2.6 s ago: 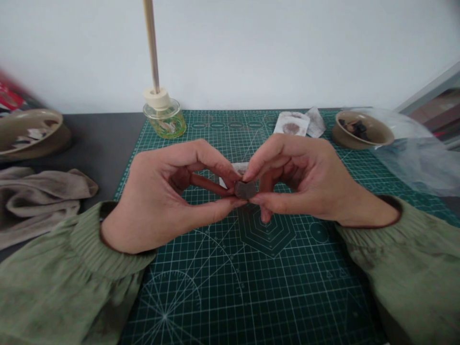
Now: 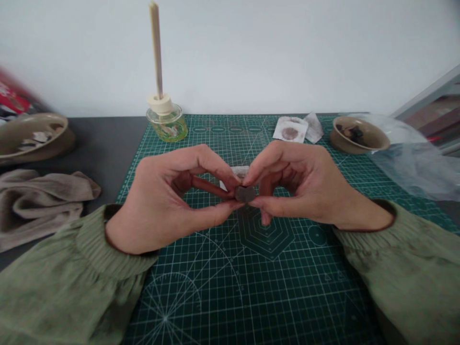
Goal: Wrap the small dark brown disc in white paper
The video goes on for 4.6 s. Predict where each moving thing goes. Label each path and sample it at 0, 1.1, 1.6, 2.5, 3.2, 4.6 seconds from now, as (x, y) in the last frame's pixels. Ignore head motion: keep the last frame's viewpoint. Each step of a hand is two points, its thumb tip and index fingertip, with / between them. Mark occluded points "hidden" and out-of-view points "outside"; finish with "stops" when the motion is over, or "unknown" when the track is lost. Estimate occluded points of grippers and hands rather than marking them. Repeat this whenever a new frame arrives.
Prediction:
small dark brown heart-shaped disc: (246, 194) (242, 180) (242, 180) (246, 182) (236, 178) (248, 182)
left hand: (241, 202)/(236, 192) (228, 189)/(234, 182) (229, 193)/(235, 182) (228, 192)/(233, 181) (231, 194)/(233, 183) (240, 182)/(247, 180)
right hand: (246, 228)/(249, 188) (241, 183)/(237, 178) (239, 184)/(239, 180) (235, 186)/(237, 183) (238, 183)/(237, 181) (252, 220)/(253, 170)

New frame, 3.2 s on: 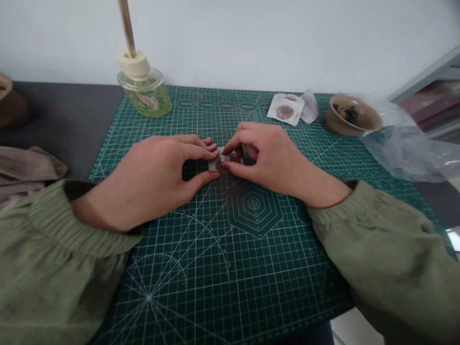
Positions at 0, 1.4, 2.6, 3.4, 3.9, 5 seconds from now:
small dark brown heart-shaped disc: (226, 159) (235, 155) (237, 162) stops
left hand: (220, 176)/(222, 165) (227, 157)/(234, 151) (234, 172)/(229, 157) (236, 174)/(229, 161) (232, 173)/(233, 159) (243, 170)/(232, 154)
right hand: (227, 165)/(226, 163) (238, 196)/(241, 141) (245, 208)/(242, 147) (241, 204)/(242, 149) (242, 206)/(243, 147) (244, 201)/(244, 146)

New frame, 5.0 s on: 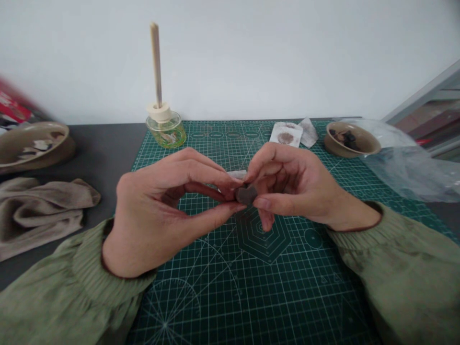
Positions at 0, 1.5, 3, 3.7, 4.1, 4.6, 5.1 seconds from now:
small dark brown heart-shaped disc: (246, 195) (240, 184) (239, 187) (243, 184) (230, 191) (236, 182) (241, 180)
left hand: (251, 201)/(242, 190) (226, 196)/(234, 183) (224, 194)/(234, 183) (226, 196)/(234, 184) (224, 196)/(233, 180) (225, 198)/(231, 182) (238, 187)/(236, 180)
right hand: (253, 230)/(251, 183) (241, 188)/(238, 183) (238, 191)/(238, 187) (236, 190)/(236, 186) (235, 192)/(235, 190) (236, 188)/(236, 185) (236, 211)/(242, 175)

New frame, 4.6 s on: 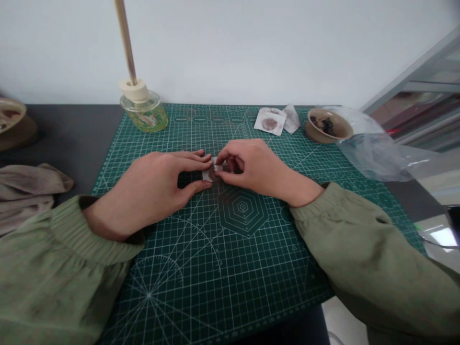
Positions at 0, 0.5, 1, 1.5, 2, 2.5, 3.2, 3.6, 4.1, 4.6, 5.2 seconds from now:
left hand: (208, 184)/(215, 169) (216, 169)/(214, 162) (214, 169)/(218, 165) (217, 171)/(213, 167) (223, 183)/(213, 172) (216, 190)/(214, 173) (218, 186)/(212, 174) (217, 186)/(211, 176) (221, 190)/(211, 175) (223, 194)/(213, 174) (220, 188)/(212, 174)
right hand: (219, 174)/(219, 171) (211, 188)/(220, 156) (213, 198)/(219, 160) (210, 200)/(219, 168) (212, 202)/(215, 173) (215, 204)/(216, 171) (220, 210)/(216, 168) (218, 207)/(216, 168) stops

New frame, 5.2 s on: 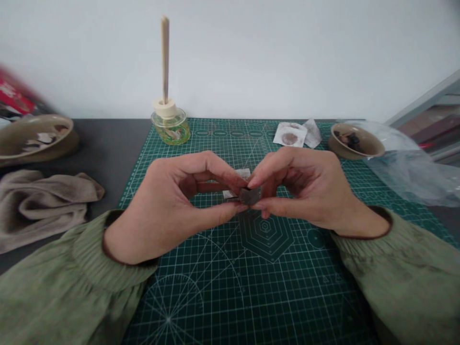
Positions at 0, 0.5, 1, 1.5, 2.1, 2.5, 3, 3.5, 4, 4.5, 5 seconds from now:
left hand: (249, 207)/(244, 193) (249, 206)/(244, 195) (248, 207)/(241, 196) (251, 207)/(245, 188) (250, 208)/(247, 189) (252, 209)/(247, 190) (251, 212)/(249, 192) (251, 215)/(250, 196) stops
right hand: (251, 228)/(251, 189) (252, 230)/(250, 191) (250, 226)/(249, 188) (247, 221)/(252, 184) (249, 192)/(261, 181) (236, 208)/(255, 195) (243, 227)/(258, 199) (243, 202)/(261, 200) (243, 230)/(261, 202) stops

